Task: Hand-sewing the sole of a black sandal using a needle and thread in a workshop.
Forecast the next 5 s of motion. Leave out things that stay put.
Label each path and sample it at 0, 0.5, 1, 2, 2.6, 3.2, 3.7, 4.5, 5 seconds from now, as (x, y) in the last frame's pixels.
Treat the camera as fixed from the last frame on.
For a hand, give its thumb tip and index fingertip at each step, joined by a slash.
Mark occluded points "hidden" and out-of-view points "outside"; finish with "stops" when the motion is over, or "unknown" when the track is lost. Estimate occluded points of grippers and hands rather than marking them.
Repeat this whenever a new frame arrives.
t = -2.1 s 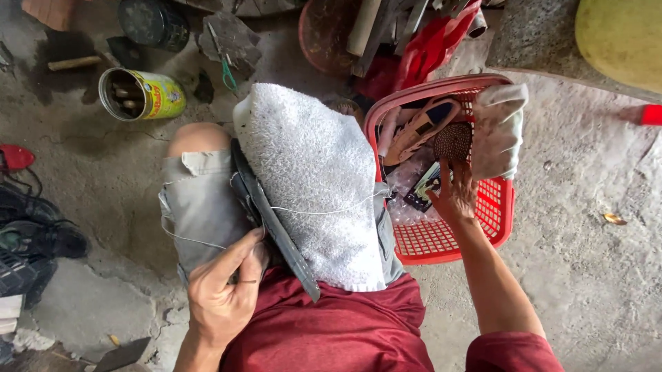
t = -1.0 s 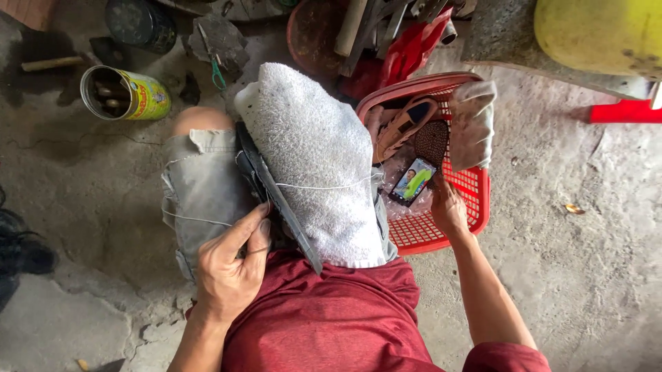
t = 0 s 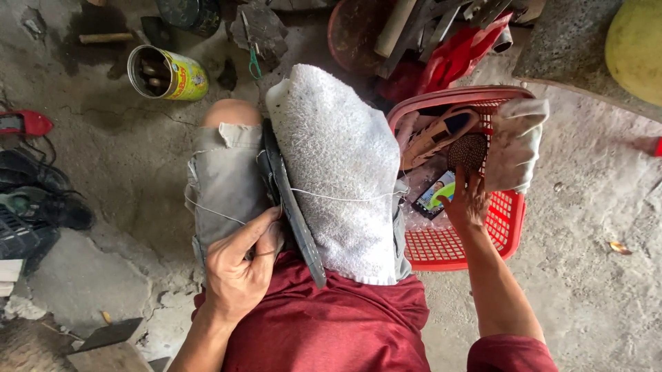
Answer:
black sandal: (290, 204) (292, 200) (291, 198) (294, 200) (297, 199) (298, 193) (331, 208) (329, 203) (310, 208)
sewing awl needle: hidden hidden hidden hidden (282, 226) (283, 237) (293, 207) (316, 207) (294, 204)
white thread: (321, 196) (321, 196) (321, 196) (321, 196) (280, 220) (253, 205) (253, 205) (253, 205) (331, 215)
left hand: (272, 231)/(276, 209) (275, 231)/(279, 207) (274, 223)/(283, 208) (213, 218)/(207, 190) (280, 221)/(290, 212) (282, 226)/(296, 220) (281, 244)/(282, 210) (297, 236)/(310, 206) (271, 224)/(290, 206)
right hand: (438, 197)/(461, 165) (466, 194)/(463, 166) (462, 195)/(467, 170) (323, 205)/(306, 157) (302, 277)/(296, 228) (312, 245)/(314, 210) (370, 240)/(359, 226) (370, 237)/(359, 229) (323, 257)/(329, 207)

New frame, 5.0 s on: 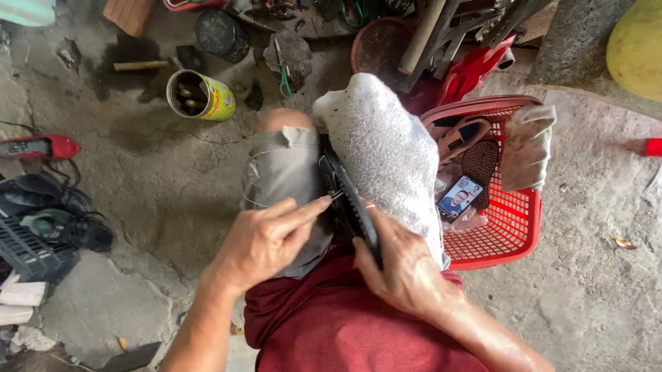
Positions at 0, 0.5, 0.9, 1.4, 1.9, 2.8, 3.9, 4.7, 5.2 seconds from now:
black sandal: (348, 200) (342, 200) (329, 205) (313, 206) (318, 197) (323, 208) (333, 202) (344, 192) (344, 198)
sewing awl needle: (332, 198) (328, 187) (315, 189) (299, 191) (295, 195) (290, 201) (272, 211) (326, 218) (332, 214)
white thread: (367, 207) (354, 205) (349, 195) (328, 187) (385, 204) (342, 193) (310, 195) (330, 196) (330, 203)
left hand: (310, 218)/(328, 200) (304, 207)/(328, 189) (289, 203)/(301, 188) (291, 197)/(292, 196) (297, 190)/(295, 194) (304, 209)/(285, 203) (282, 215)/(279, 211) (327, 207)/(329, 204) (340, 221)/(322, 249)
right hand: (361, 247)/(365, 199) (342, 244)/(353, 195) (345, 243)/(359, 251) (344, 202)/(339, 177) (325, 244)/(318, 245) (342, 210)/(325, 180) (318, 257)/(345, 195) (359, 234)/(355, 197) (355, 235)/(354, 202)

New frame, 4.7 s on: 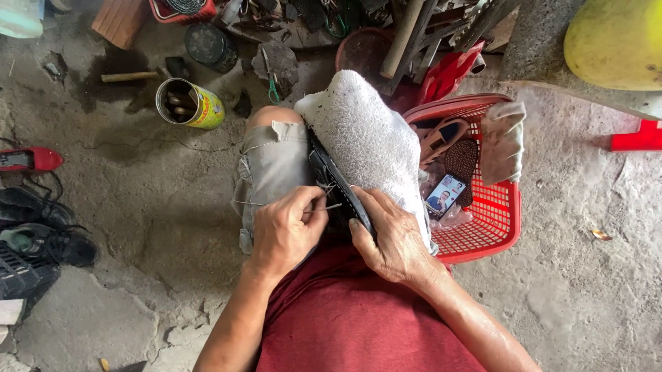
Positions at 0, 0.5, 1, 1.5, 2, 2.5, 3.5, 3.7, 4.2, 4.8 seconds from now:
black sandal: (337, 184) (337, 189) (339, 185) (338, 187) (333, 187) (332, 183) (329, 196) (329, 196) (336, 189) (358, 191)
sewing awl needle: (321, 210) (327, 204) (320, 205) (160, 243) (237, 226) (294, 215) (310, 204) (315, 205) (318, 235) (321, 193)
white thread: (324, 189) (344, 188) (329, 181) (280, 206) (298, 186) (321, 183) (342, 188) (328, 196) (327, 161) (327, 161)
left hand: (322, 199)/(323, 196) (334, 210)/(318, 239) (319, 193)/(321, 191) (197, 240)/(198, 253) (247, 195)/(240, 177) (301, 216)/(315, 209) (303, 218)/(314, 207) (303, 222)/(315, 210) (325, 219)/(338, 207) (313, 205)/(312, 176)
right hand: (353, 223)/(349, 189) (349, 223)/(347, 193) (350, 219)/(349, 192) (352, 226)/(352, 195) (343, 222)/(343, 193) (337, 227)/(346, 199) (363, 207)/(362, 191) (380, 229)/(384, 216) (350, 235)/(366, 226) (409, 206)/(402, 220)

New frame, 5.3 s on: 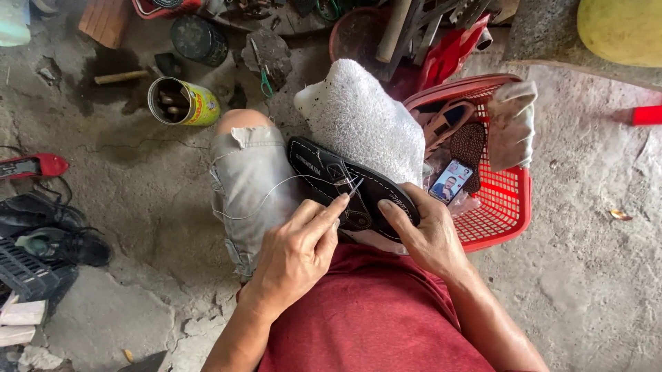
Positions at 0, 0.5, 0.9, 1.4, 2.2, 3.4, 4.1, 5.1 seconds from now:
black sandal: (353, 190) (351, 188) (336, 188) (332, 193) (320, 205) (319, 208) (328, 203) (329, 194)
sewing awl needle: (350, 193) (348, 190) (326, 194) hidden hidden (295, 204) (263, 223) (312, 212)
white thread: (290, 179) (290, 179) (290, 179) (374, 180) (357, 195) (334, 192) (297, 198) (318, 197)
left hand: (330, 224)/(345, 193) (328, 221)/(344, 191) (301, 218)/(323, 199) (302, 208)/(319, 188) (296, 206)/(298, 196) (311, 212)/(296, 205) (288, 220)/(281, 230) (316, 218)/(299, 246)
right hand: (386, 206)/(381, 207) (384, 205)/(380, 204) (352, 224)/(355, 199) (324, 247)/(349, 196) (338, 227)/(338, 215) (338, 204)/(324, 179) (409, 254)/(401, 264) (342, 233)/(344, 190)

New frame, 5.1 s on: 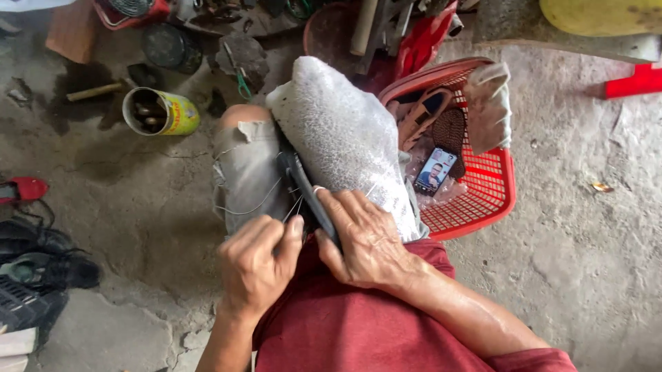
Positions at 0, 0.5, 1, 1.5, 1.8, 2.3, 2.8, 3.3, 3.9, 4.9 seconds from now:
black sandal: (308, 193) (312, 191) (313, 191) (311, 190) (312, 189) (310, 192) (307, 192) (307, 191) (314, 190) (333, 191)
sewing awl needle: (290, 213) (299, 213) (109, 276) (266, 222) (279, 234) (286, 237) (277, 237) (282, 237) (296, 234) (335, 186)
white thread: (290, 198) (293, 185) (225, 209) (283, 192) (291, 194) (339, 177) (359, 163) (245, 210) stops
left hand: (295, 218)/(280, 248) (289, 195)/(293, 183) (99, 252)/(107, 276) (278, 206)/(264, 174) (296, 219)/(304, 209) (295, 216)/(304, 203) (297, 220)/(300, 199) (299, 218)/(302, 199) (307, 213)/(316, 199) (320, 216)/(333, 185)
right hand: (322, 232)/(320, 188) (331, 226)/(327, 195) (326, 229)/(325, 196) (322, 235)/(325, 204) (319, 235)/(327, 201) (384, 163)/(392, 143) (330, 221)/(348, 236) (316, 242)/(323, 197) (342, 224)/(339, 213) (370, 195)/(364, 194)

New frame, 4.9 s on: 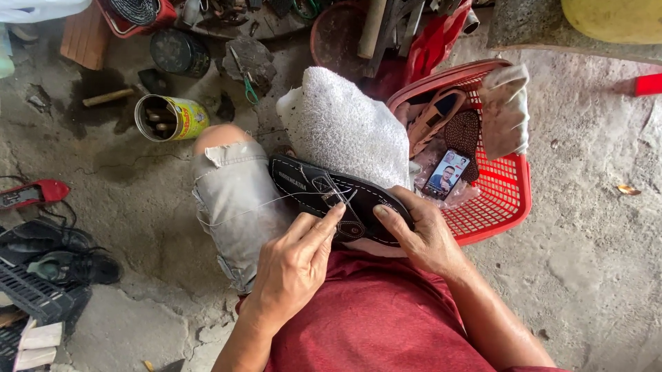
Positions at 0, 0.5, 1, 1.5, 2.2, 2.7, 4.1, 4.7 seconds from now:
black sandal: (342, 204) (332, 203) (319, 207) (307, 220) (310, 220) (311, 221) (318, 213) (323, 208)
sewing awl needle: (344, 203) (324, 209) (310, 204) hidden hidden hidden (255, 246) (294, 245)
white thread: (290, 195) (290, 195) (345, 209) (368, 174) (354, 150) (316, 210) (287, 211) (294, 208)
left hand: (328, 233)/(343, 202) (300, 238)/(318, 212) (293, 219)/(318, 208) (283, 226)/(290, 207) (284, 224)/(290, 209) (285, 226)/(290, 210) (280, 233)/(279, 245) (322, 234)/(321, 241)
right hand: (380, 211)/(374, 209) (356, 235)/(350, 210) (322, 245)/(329, 211) (329, 227)/(329, 218) (332, 223)/(322, 198) (332, 218)/(321, 204) (377, 270)/(364, 278) (332, 243)/(332, 201)

